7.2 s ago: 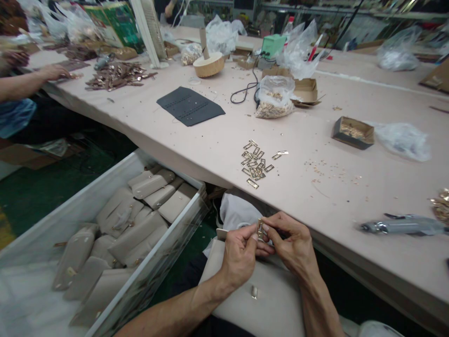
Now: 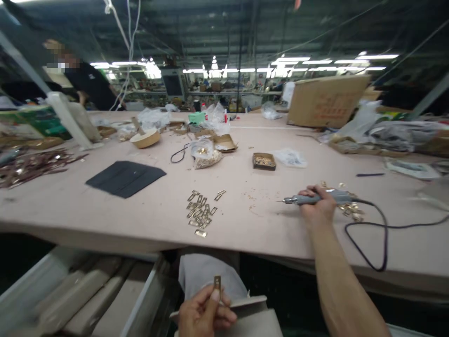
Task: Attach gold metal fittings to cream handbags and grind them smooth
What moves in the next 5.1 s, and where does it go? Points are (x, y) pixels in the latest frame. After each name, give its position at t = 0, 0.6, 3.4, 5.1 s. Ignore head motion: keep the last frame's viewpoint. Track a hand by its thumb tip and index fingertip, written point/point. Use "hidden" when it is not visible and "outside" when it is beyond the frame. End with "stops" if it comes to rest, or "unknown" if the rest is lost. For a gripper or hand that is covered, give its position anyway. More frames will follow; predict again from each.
cream handbag: (242, 323) outside hidden hidden
gray corded rotary tool: (319, 198) (276, 263) (324, 192) (322, 192)
gold metal fitting: (217, 283) (218, 293) hidden hidden
left hand: (224, 286)/(228, 296) (222, 292)/(230, 311) unknown
right hand: (317, 184)/(322, 189) (253, 252)/(258, 253) (323, 182)/(328, 185) (324, 179)/(326, 185)

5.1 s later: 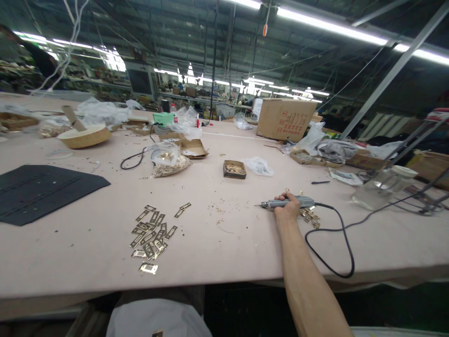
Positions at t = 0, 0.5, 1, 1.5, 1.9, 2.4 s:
gray corded rotary tool: (286, 203) (286, 203) (292, 217) outside outside hidden
right hand: (287, 190)/(289, 196) (287, 190)/(290, 196) (293, 204)/(298, 206) outside outside unknown

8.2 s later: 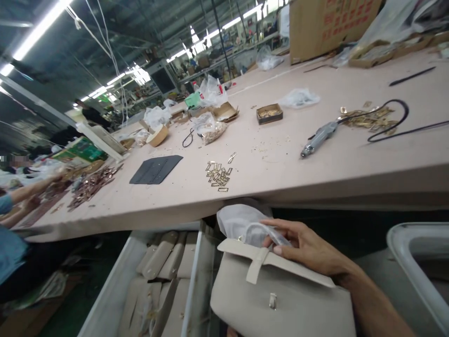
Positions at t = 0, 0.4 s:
right hand: (276, 252)/(262, 223) (262, 239)/(244, 225)

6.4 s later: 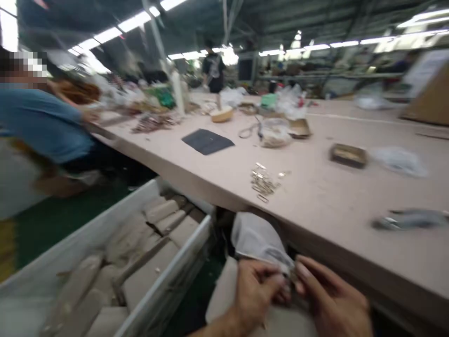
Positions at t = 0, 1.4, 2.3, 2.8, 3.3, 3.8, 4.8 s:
cream handbag: (260, 307) outside outside outside outside outside outside
gold metal fitting: (292, 278) (296, 279) (288, 284) (288, 287) (296, 285) (299, 274) (304, 272)
left hand: (281, 265)/(280, 267) (296, 287)/(293, 284) (292, 287)/(295, 286) (292, 281)/(291, 294) (291, 278)/(296, 298) (297, 272)/(302, 278) (309, 280)/(315, 279)

